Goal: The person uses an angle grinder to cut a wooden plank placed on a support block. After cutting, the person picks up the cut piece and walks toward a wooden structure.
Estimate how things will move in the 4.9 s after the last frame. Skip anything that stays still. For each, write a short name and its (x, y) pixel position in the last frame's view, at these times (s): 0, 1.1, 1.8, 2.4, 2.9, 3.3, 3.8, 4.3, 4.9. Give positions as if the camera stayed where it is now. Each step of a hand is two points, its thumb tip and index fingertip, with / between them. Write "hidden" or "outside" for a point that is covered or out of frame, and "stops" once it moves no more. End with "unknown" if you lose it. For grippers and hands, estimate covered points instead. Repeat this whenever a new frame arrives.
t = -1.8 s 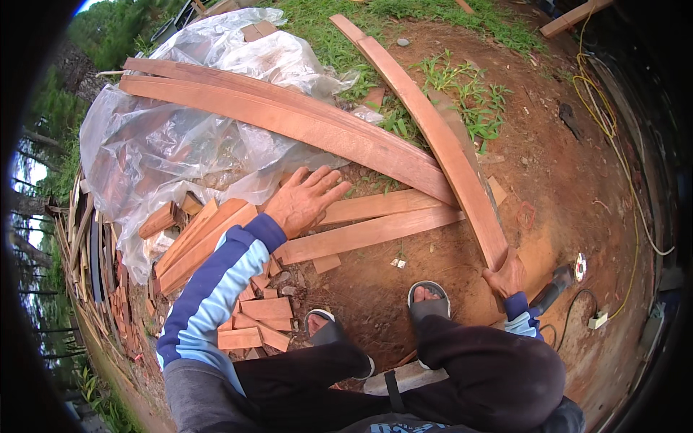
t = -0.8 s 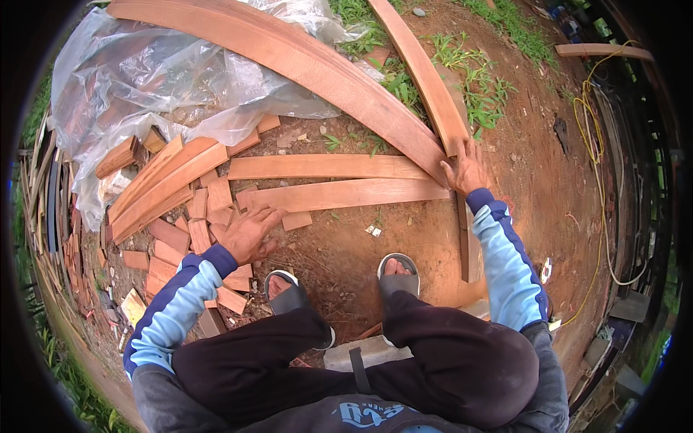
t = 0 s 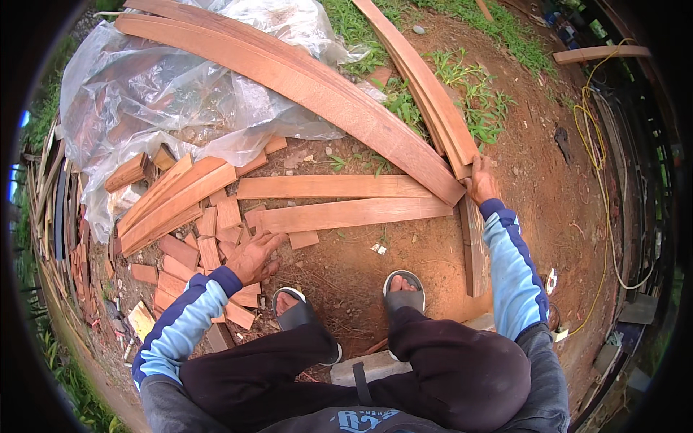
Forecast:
reddish-brown wooden plank: (423, 76) (402, 41) (402, 41) (402, 41) (402, 41) (402, 41) hidden hidden hidden
left hand: (275, 263)/(283, 235) (279, 229)/(288, 206) (254, 349)/(243, 314) (521, 165)/(469, 144) (555, 95)/(543, 98) (601, 27)/(597, 30) (596, 67)/(592, 74) (635, 126)/(632, 127) unknown
right hand: (464, 179)/(476, 156) (382, 324)/(384, 299) (333, 325)/(337, 311) outside (592, 340)/(575, 344) unknown

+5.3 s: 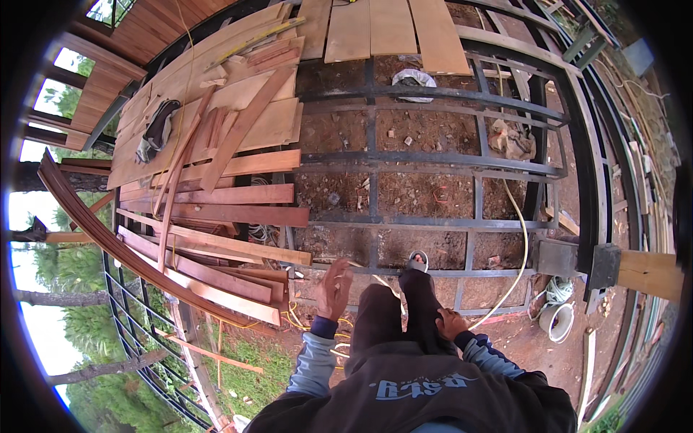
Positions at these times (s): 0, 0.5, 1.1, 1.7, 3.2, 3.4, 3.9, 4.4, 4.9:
right hand: (437, 321)/(440, 308) (444, 279)/(445, 273) (460, 163)/(472, 153) (482, 129)/(486, 134) outside outside outside outside outside

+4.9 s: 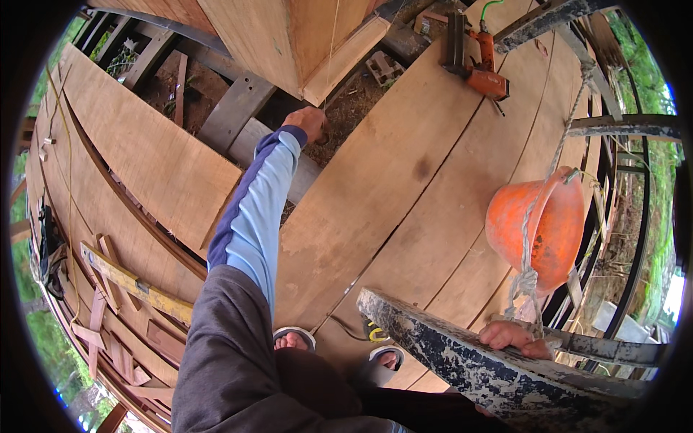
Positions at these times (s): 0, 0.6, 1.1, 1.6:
right hand: (528, 362)/(487, 354) (529, 371)/(496, 353) (520, 375)/(495, 349) (519, 383)/(500, 351)

